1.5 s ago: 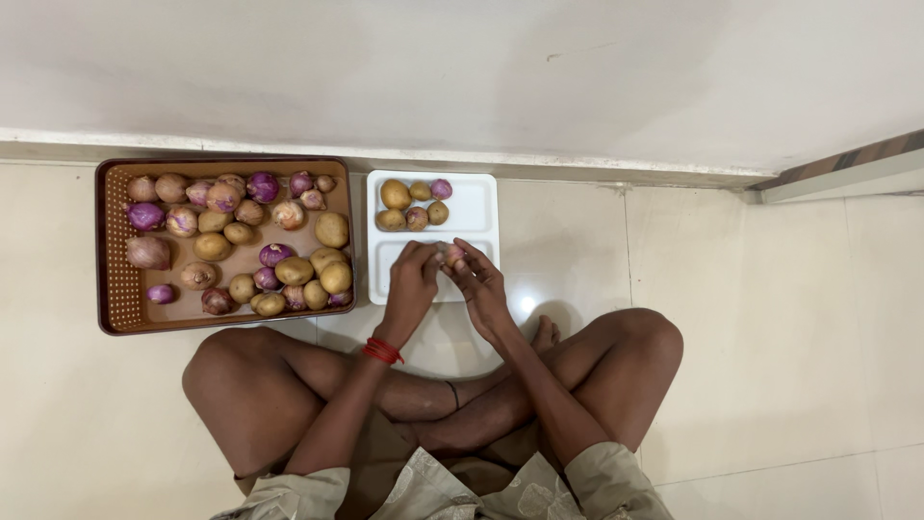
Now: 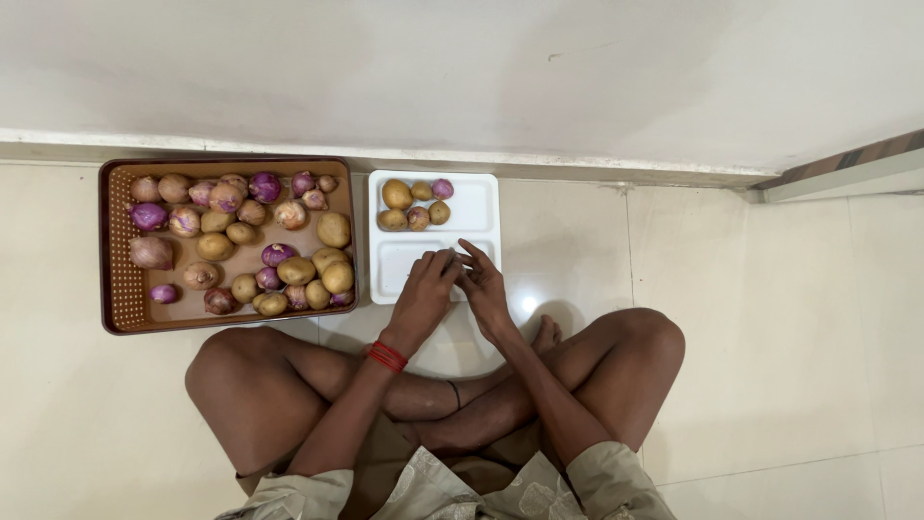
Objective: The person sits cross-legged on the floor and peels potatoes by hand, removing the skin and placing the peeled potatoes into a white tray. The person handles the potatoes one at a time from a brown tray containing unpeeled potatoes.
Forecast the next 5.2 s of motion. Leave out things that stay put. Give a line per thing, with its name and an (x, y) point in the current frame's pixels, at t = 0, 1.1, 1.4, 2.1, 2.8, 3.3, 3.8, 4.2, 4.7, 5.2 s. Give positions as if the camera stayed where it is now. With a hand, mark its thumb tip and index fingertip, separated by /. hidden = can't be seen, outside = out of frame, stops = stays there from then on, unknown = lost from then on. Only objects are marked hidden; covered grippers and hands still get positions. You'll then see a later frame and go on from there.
left hand: (442, 287)/(458, 260) (444, 273)/(461, 262) (441, 261)/(449, 247) (441, 291)/(460, 267) (439, 259)/(439, 250) (439, 262)/(451, 245) (441, 290)/(460, 261) (441, 267)/(456, 255) (443, 288)/(459, 263) (437, 257)/(441, 248)
right hand: (453, 272)/(459, 240) (458, 269)/(456, 243) (450, 273)/(452, 244) (455, 280)/(464, 238) (466, 257)/(460, 240) (457, 263)/(455, 240) (453, 273)/(454, 247) (452, 271)/(455, 246) (454, 272)/(456, 246) (463, 260)/(456, 240)

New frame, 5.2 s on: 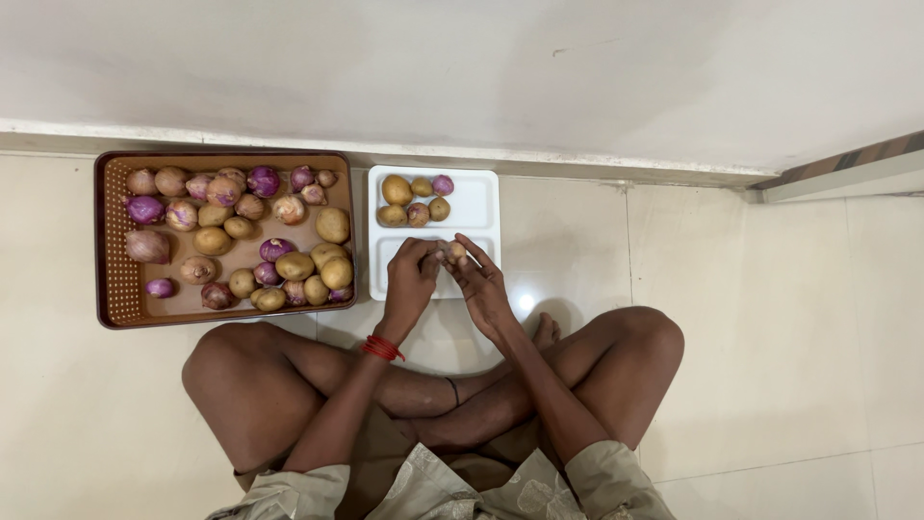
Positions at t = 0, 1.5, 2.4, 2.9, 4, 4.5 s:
small gray scrubbing cloth: (439, 254) (450, 256) (459, 258) hidden (432, 275) (387, 243)
left hand: (436, 256)/(441, 246) (438, 263)/(452, 250) (444, 275)/(463, 259) (447, 265)/(457, 251) (429, 262)/(444, 266) (404, 245)/(390, 238)

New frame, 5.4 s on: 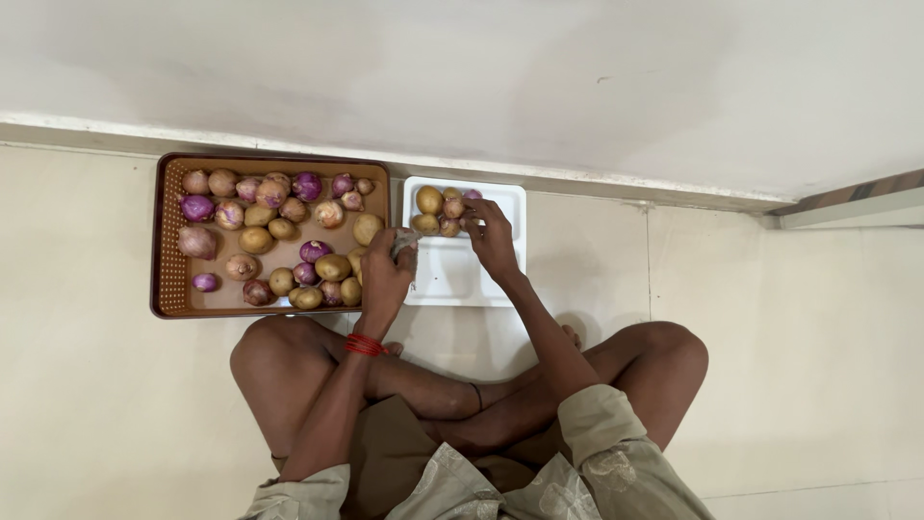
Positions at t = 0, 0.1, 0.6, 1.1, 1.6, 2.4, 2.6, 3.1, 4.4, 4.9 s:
small gray scrubbing cloth: (404, 244) (403, 244) (405, 243) (418, 270) (417, 265) (414, 257) (426, 244) (466, 258) (472, 271) (455, 264)
oval yellow-brown potato: (367, 230) (367, 230) (367, 230) (367, 230) (356, 233) (436, 238) (455, 267) (468, 268) (475, 274) (467, 274)
left hand: (405, 249)/(409, 236) (405, 247)/(406, 237) (412, 242)/(406, 232) (417, 254)/(416, 254) (438, 262)/(433, 257) (410, 249)/(409, 238) (426, 248)/(427, 242) (458, 271)/(462, 246) (458, 297)/(482, 278) (450, 263)/(457, 251)
right hand: (464, 219)/(463, 199) (462, 219)/(459, 199) (464, 199)/(459, 189) (355, 203)/(341, 192) (355, 243)/(362, 225) (449, 226)/(430, 215) (472, 254)/(450, 250) (488, 262)/(467, 256) (486, 267)/(473, 255) (484, 270)/(470, 254)

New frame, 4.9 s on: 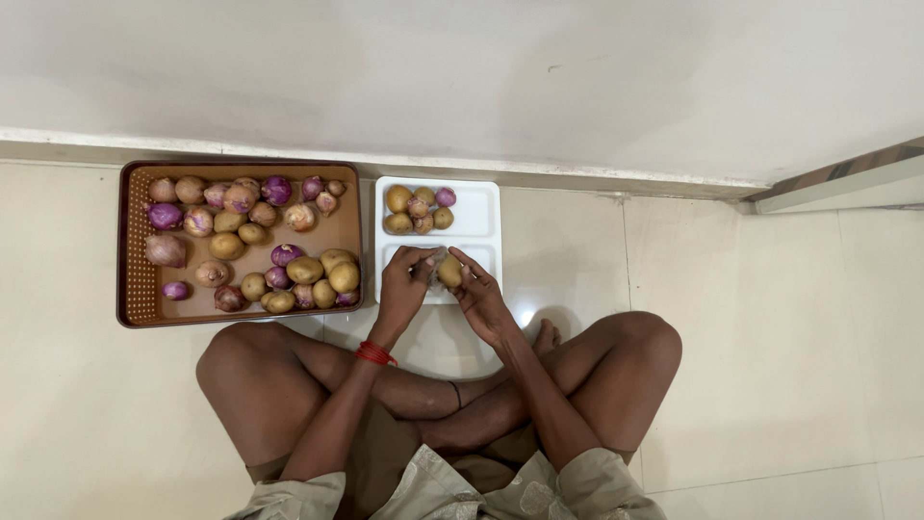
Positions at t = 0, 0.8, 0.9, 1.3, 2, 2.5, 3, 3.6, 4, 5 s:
small gray scrubbing cloth: (435, 261) (441, 262) (441, 262) (439, 263) (457, 271) (457, 270) (461, 272) (456, 270) (435, 262) (436, 265)
left hand: (429, 261)/(436, 249) (434, 271)/(446, 248) (435, 269)/(446, 249) (432, 272)/(444, 251) (444, 296)/(468, 272) (442, 298)/(465, 268) (456, 302)/(472, 273) (450, 297)/(465, 276) (431, 260)/(440, 246) (429, 264)/(443, 249)
right hand: (464, 267)/(450, 251) (477, 260)/(454, 254) (479, 259)/(453, 254) (479, 259)/(451, 253) (484, 256)/(457, 252) (485, 255)/(458, 250) (487, 256)/(460, 254) (482, 258)/(456, 261) (455, 272)/(450, 249) (445, 288)/(453, 247)

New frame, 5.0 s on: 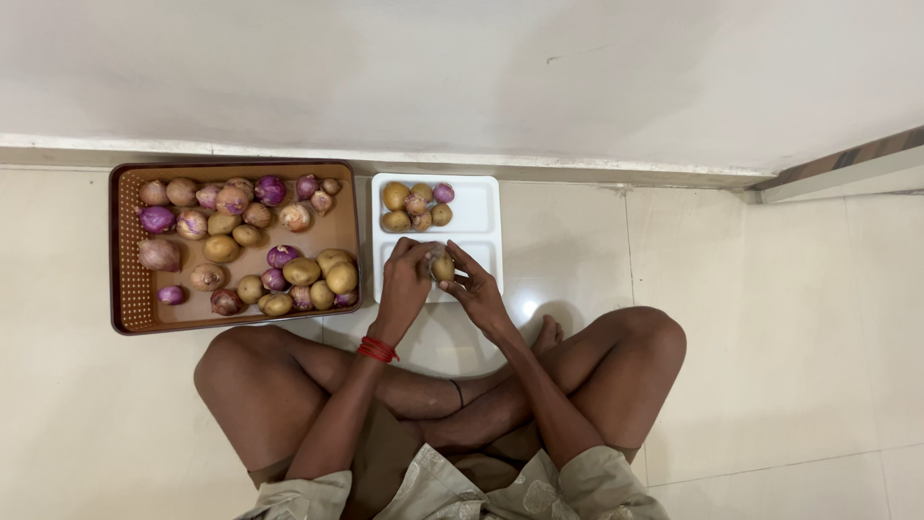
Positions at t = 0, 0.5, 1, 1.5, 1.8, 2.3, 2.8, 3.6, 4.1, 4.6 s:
small gray scrubbing cloth: (432, 261) (428, 263) (454, 268) (451, 264) (447, 264) (452, 267) (456, 266) (457, 270) (447, 262) (449, 265)
oval yellow-brown potato: (443, 266) (439, 269) (456, 257) stops
left hand: (425, 260)/(439, 244) (422, 256)/(435, 243) (442, 293)/(468, 268) (444, 291)/(463, 268) (441, 280)/(456, 260) (450, 287)/(466, 268) (452, 297)/(469, 267) (450, 294)/(467, 268) (440, 279)/(457, 260) (445, 284)/(460, 262)
right hand: (441, 284)/(450, 242) (440, 287)/(448, 242) (471, 259)/(455, 253) (476, 254)/(452, 253) stops

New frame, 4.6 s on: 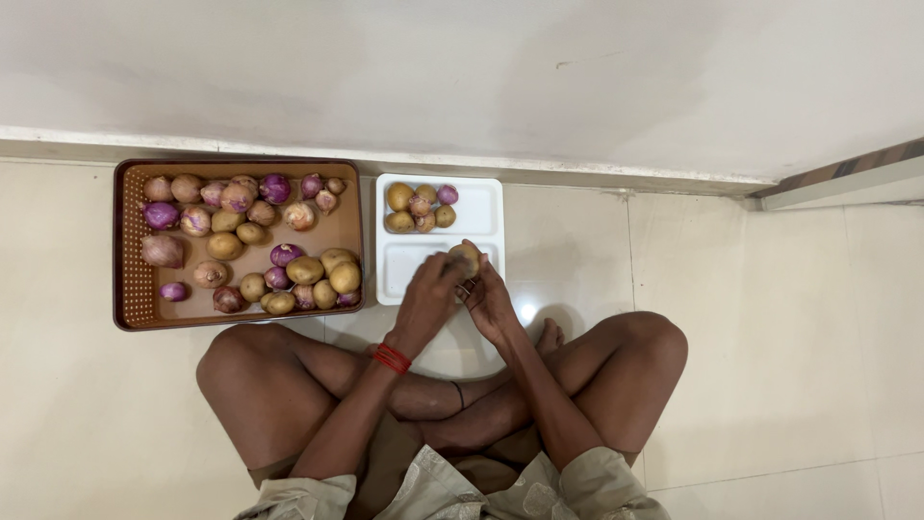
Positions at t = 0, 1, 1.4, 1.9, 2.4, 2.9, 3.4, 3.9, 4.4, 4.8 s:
left hand: (450, 286)/(466, 264) (452, 292)/(468, 271) (444, 273)/(452, 257) (441, 274)/(452, 257) (435, 259)/(442, 247) (452, 272)/(460, 259) (450, 286)/(465, 268) (450, 280)/(464, 264) (445, 289)/(466, 271) (445, 276)/(458, 257)

